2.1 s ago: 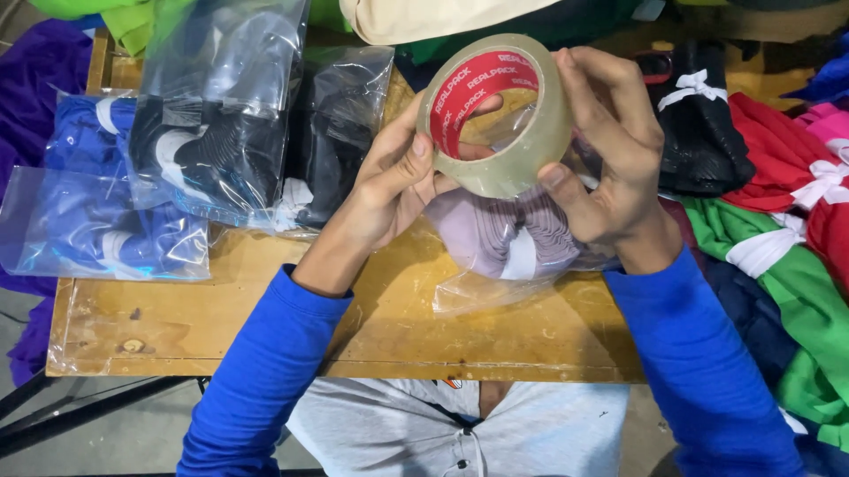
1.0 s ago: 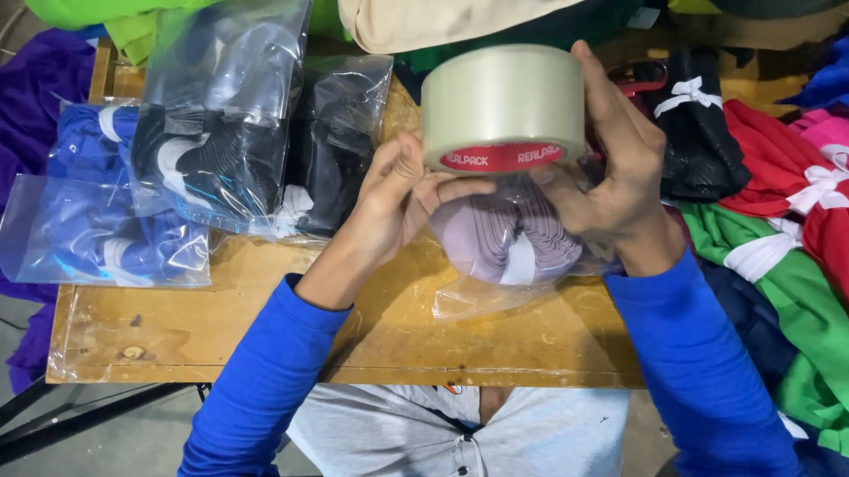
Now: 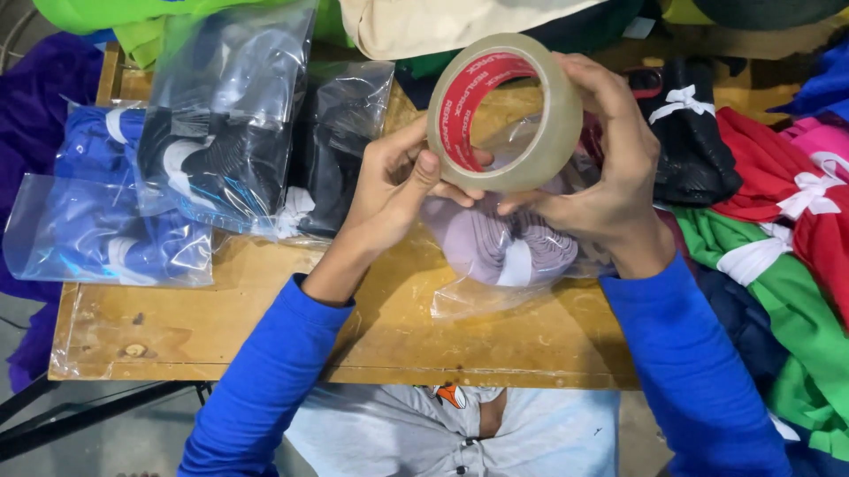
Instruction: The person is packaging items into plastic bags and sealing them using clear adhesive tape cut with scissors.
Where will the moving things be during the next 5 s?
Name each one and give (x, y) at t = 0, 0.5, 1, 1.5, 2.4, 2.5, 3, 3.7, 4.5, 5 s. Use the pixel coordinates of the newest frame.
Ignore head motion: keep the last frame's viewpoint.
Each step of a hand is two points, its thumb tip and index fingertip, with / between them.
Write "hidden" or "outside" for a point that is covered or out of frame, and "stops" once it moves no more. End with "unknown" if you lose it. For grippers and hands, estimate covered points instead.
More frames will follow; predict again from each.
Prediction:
clear tape roll with red core: (504, 114) (519, 116) (480, 110) (478, 116) (481, 123) (481, 122) (477, 120) (479, 123) (490, 129) (486, 129)
left hand: (438, 159)/(470, 110) (461, 181)/(464, 105) (480, 187)/(474, 139) (480, 186)/(480, 142) (493, 190)/(495, 151) (494, 190)/(495, 151) (491, 188)/(489, 145) (492, 191)/(492, 153) stops
right hand: (497, 215)/(571, 64) (498, 198)/(572, 67) (482, 181)/(534, 100) (517, 140)/(531, 121) (543, 128)/(548, 136) (544, 128)/(549, 137) (538, 129)/(541, 104) (542, 125)/(545, 129) (540, 148)/(554, 154) (548, 147)/(556, 149)

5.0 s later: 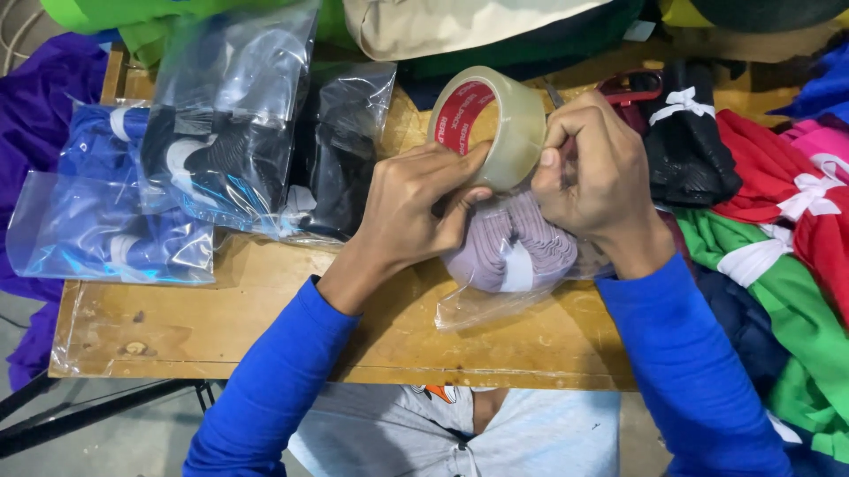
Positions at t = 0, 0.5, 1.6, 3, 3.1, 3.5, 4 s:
clear tape roll with red core: (487, 127) (477, 125) (482, 131) (472, 133) (469, 141) (468, 143) (464, 156)
left hand: (487, 187)/(497, 150) (485, 185)/(488, 145) (487, 184)/(500, 146) (468, 176)/(499, 124) (465, 178)/(501, 133) (456, 190)/(499, 142) (464, 183)/(487, 150)
right hand: (549, 146)/(556, 148) (520, 136)/(527, 129) (531, 156)/(546, 158) (514, 148)/(521, 150) (512, 149)/(517, 151) (509, 152)/(511, 156) (502, 164)/(505, 171)

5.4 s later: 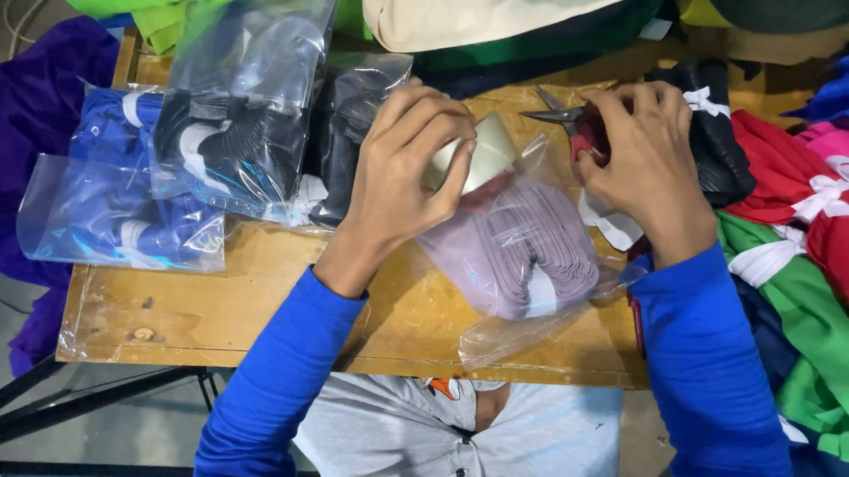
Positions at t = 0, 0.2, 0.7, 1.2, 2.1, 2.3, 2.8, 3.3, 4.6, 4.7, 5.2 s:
clear tape roll with red core: (471, 159) (462, 155) (448, 153) (442, 151) (439, 150) (442, 150) (451, 151) stops
red-handled scissors: (577, 119) (574, 116) (573, 118) (607, 60) (550, 148) (550, 151) (542, 157) stops
left hand: (469, 138)/(470, 143) (461, 131)/(461, 136) (453, 139)/(450, 141) (449, 138)/(446, 136) (453, 122)/(447, 128) (458, 122)/(452, 127) stops
right hand: (585, 154)/(592, 93) (581, 146)/(586, 92) (588, 141)/(585, 95) (598, 116)/(621, 39) (564, 186)/(538, 115) (564, 190)/(536, 121) (556, 190)/(525, 126) (553, 192)/(519, 130) (556, 183)/(527, 133) (552, 188)/(526, 134) (548, 197)/(524, 133)

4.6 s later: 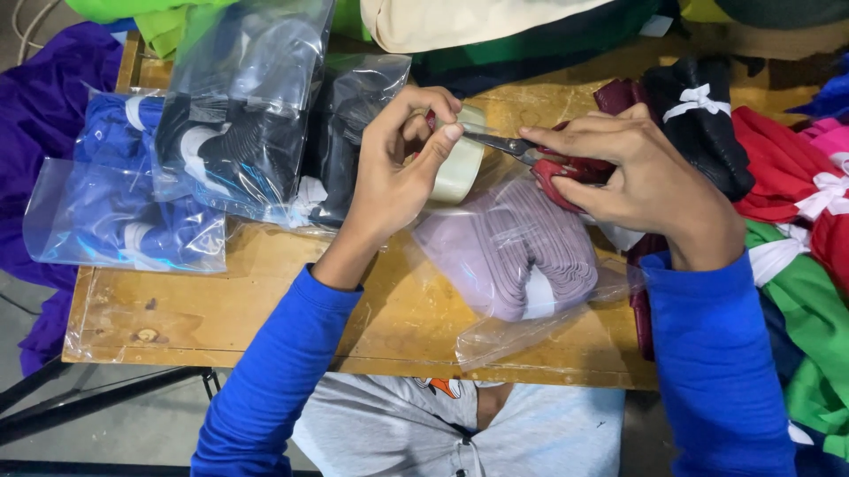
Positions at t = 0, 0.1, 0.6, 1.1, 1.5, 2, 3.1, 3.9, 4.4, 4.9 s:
red-handled scissors: (536, 155) (536, 156) (537, 156) (536, 158) (539, 149) (527, 151) (522, 152) (519, 160) (539, 144) (622, 130)
left hand: (458, 125)/(453, 123) (459, 124)/(453, 125) (460, 125)/(452, 130) (456, 122)/(451, 128) (442, 110)/(436, 116) (461, 125)/(458, 126) (456, 121)/(451, 121) (461, 124)/(456, 126) (445, 114)/(442, 116) (466, 131)/(443, 87)
right hand: (554, 183)/(525, 134) (551, 189)/(523, 135) (546, 197)/(521, 134) (541, 205)/(518, 136) (540, 209)/(520, 124) (532, 193)/(509, 130) (534, 192)/(505, 131) (527, 194)/(504, 134) (540, 192)/(525, 120) (616, 170)/(642, 83)

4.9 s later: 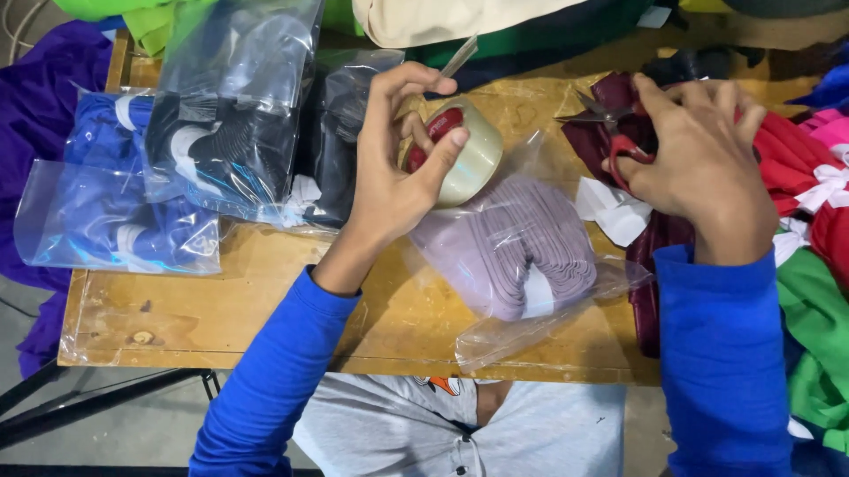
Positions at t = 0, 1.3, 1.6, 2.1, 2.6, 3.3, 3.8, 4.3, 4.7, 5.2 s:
clear tape roll with red core: (454, 151) (551, 118) (604, 82) (593, 75) stops
red-handled scissors: (620, 126) (654, 102) stops
plastic bag of lilac fabric: (509, 250) (509, 250) (509, 250) (509, 250) (517, 254) (510, 221) (518, 155) (518, 156) (507, 160) (482, 163)
strip of clear tape: (459, 57) (472, 27) (482, 35) (488, 61) (493, 59) (476, 36) hidden hidden hidden (572, 122)
left hand: (460, 129)/(435, 85) (482, 170)/(454, 70) (470, 164)/(462, 72) (489, 212)/(481, 89) (493, 226)/(484, 86) (495, 190)/(458, 61) (468, 139)/(356, 19) (481, 163)/(380, 34) (478, 179)/(492, 139) (498, 195)/(543, 139)
right hand: (613, 166)/(639, 78) (551, 144)/(540, 116) (587, 116)/(584, 106) (537, 160)/(546, 120) (534, 190)/(550, 124) (541, 197)/(602, 28) (554, 129)/outside (547, 140)/(561, 78) (532, 134)/(544, 92) (532, 145)/(522, 122)

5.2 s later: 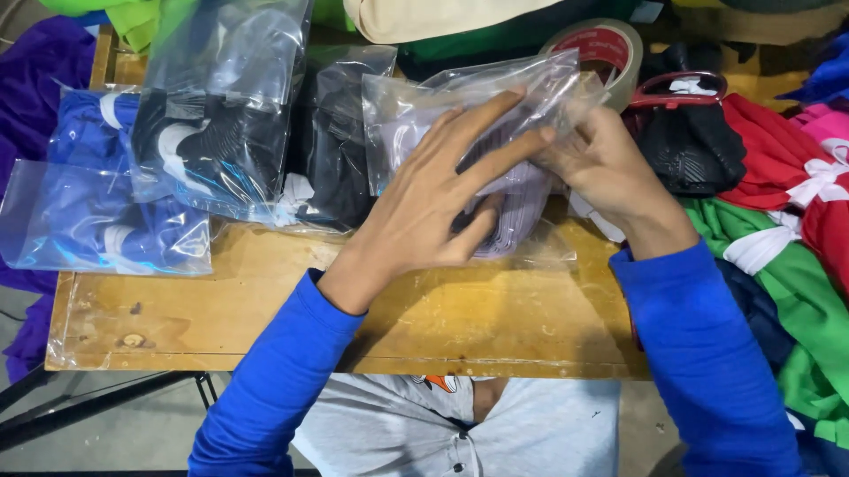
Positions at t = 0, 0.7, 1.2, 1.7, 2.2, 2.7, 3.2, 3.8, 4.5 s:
plastic bag of lilac fabric: (478, 159) (476, 155) (471, 158) (476, 159) (471, 159) (463, 154) stops
strip of clear tape: (568, 117) (572, 140) (583, 118) (564, 151) (578, 133) (541, 141) (528, 158) (526, 169) (526, 176)
left hand: (493, 191)/(539, 135) (492, 207)/(551, 150) (485, 194)/(544, 147) (494, 199)/(540, 154) (515, 219)/(529, 174) (521, 212)/(524, 161) (523, 214)/(519, 132) (521, 213)/(519, 133) (520, 213)/(523, 154)
right hand: (527, 140)/(517, 118) (540, 235)/(515, 185) (634, 72)/(606, 43) (581, 152)/(580, 143) (611, 114)/(610, 111) (561, 136)/(554, 135) (545, 153)/(537, 154) (545, 167)/(541, 169) (545, 174)/(543, 182)

